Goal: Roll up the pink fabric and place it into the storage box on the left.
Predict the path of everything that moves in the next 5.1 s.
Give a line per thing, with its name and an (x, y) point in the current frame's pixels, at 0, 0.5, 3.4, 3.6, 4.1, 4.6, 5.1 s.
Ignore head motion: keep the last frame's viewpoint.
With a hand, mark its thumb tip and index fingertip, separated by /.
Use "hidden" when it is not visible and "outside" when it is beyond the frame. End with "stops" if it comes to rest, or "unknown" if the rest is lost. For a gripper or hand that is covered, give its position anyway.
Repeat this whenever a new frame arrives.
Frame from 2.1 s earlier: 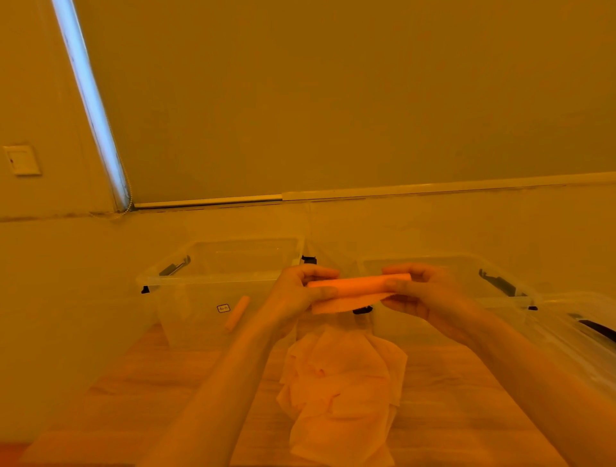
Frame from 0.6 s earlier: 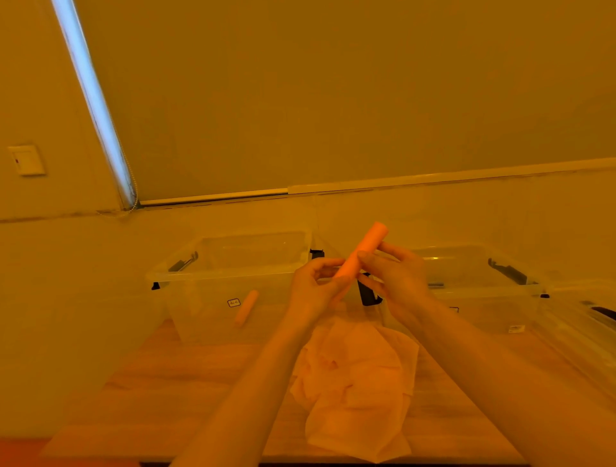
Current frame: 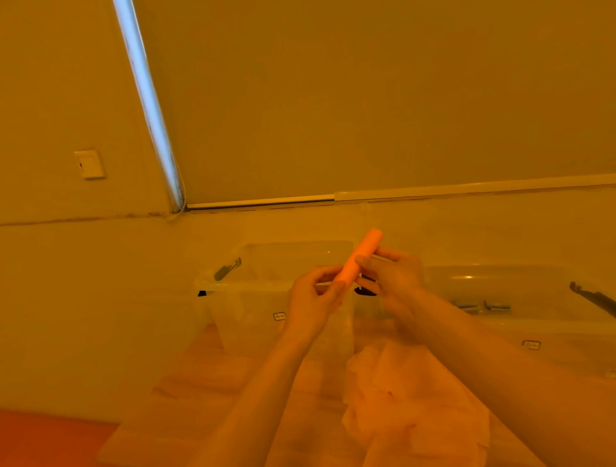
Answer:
rolled pink fabric: (356, 263) (315, 239) (297, 316) stops
left hand: (347, 276)/(346, 265) (288, 274)/(286, 257) (267, 259)/(272, 255) (270, 262)/(272, 253) (318, 272)/(316, 259) (375, 376)/(373, 355) (385, 372)/(378, 345)
right hand: (355, 261)/(363, 249) (315, 231)/(324, 222) (287, 276)/(285, 268) (293, 252)/(292, 241) (365, 260)/(364, 242) (432, 375)/(432, 351) (435, 379)/(432, 363)

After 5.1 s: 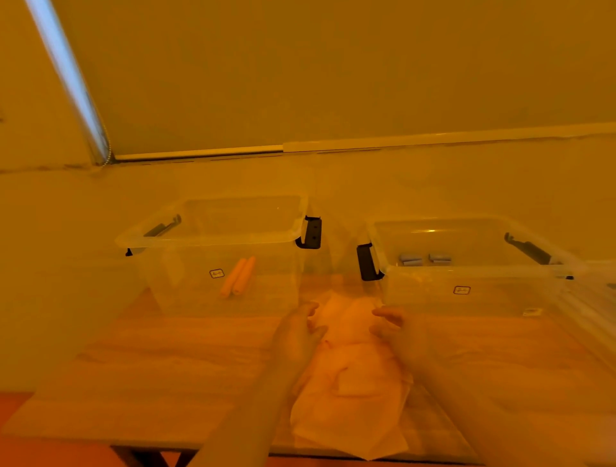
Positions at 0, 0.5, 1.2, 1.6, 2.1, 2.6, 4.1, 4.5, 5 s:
long pink fabric strip: (350, 351) (340, 349) (340, 348) (339, 346) (331, 347) (334, 356) (258, 132) (270, 207) (270, 256)
left hand: (324, 323)/(319, 298) (302, 312)/(302, 292) (314, 350)/(310, 329) (307, 351)/(311, 340) (282, 326)/(284, 322) (300, 331)/(314, 329) outside (220, 109)/(221, 96) (228, 187)/(233, 179)
right hand: (372, 326)/(370, 312) (365, 338)/(365, 325) (354, 313)/(354, 298) (355, 311)/(354, 296) (352, 311)/(349, 292) (358, 323)/(344, 318) outside (292, 88)/(285, 85) (302, 188)/(295, 185)

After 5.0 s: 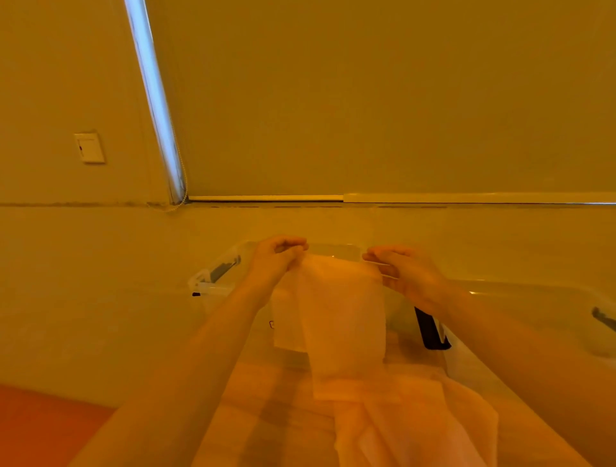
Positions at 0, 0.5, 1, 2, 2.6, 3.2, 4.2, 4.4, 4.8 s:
long pink fabric strip: (340, 323) (370, 400) outside (375, 448) outside (384, 464) (381, 461) stops
left hand: (300, 247)/(306, 239) (323, 336)/(331, 329) (324, 447)/(329, 437) (315, 412)/(309, 393) (317, 410)/(309, 383) (326, 389)/(320, 371) (340, 366)/(339, 335) (338, 368)/(337, 337) (334, 370)/(339, 341)
right hand: (374, 254)/(367, 251) (403, 340)/(395, 335) (436, 445)/(426, 440) (393, 404)/(392, 384) (408, 406)/(408, 387) (372, 381)/(369, 364) (372, 368)/(368, 361) (382, 356)/(375, 361) (392, 352)/(388, 348)

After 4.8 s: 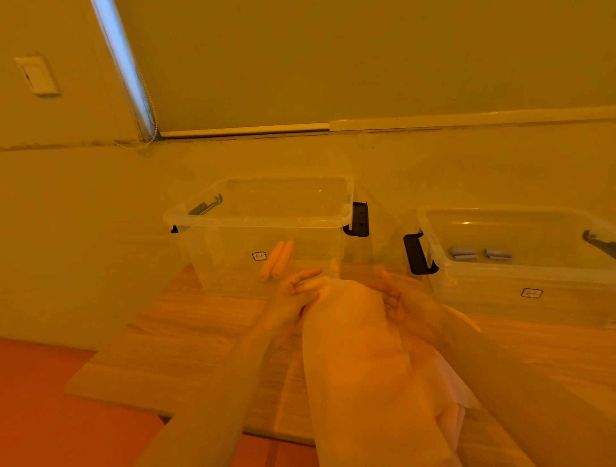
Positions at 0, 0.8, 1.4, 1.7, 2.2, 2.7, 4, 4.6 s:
long pink fabric strip: (360, 374) (368, 376) (376, 372) (373, 361) (369, 362) (369, 366) (372, 370) (372, 371)
left hand: (318, 294)/(323, 266) (330, 290)/(325, 268) (336, 283)/(342, 285) (338, 287)/(343, 285) (337, 291)/(342, 288) (330, 293)/(340, 289) (337, 290)/(345, 293) (338, 294)/(341, 293)
right hand: (378, 277)/(374, 275) (391, 299)/(388, 288) (416, 284)/(409, 273) (412, 291)/(407, 288) (406, 292)/(398, 286) (409, 294)/(401, 286) (406, 296)/(402, 293) (408, 294)/(400, 293)

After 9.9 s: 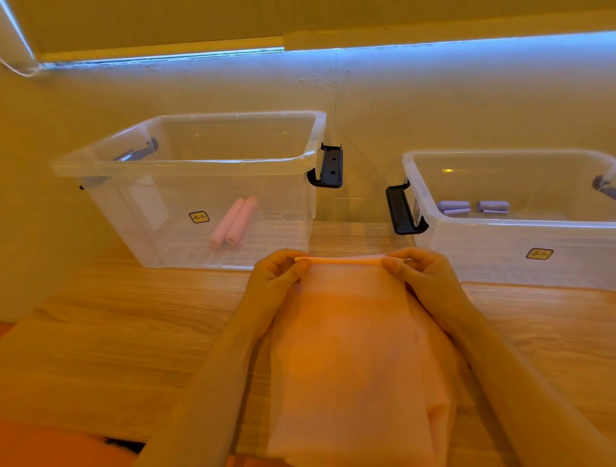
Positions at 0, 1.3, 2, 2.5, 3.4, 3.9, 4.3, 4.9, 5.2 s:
long pink fabric strip: (350, 354) (352, 350) (350, 348) (351, 345) (351, 341) (350, 339) (349, 336) stops

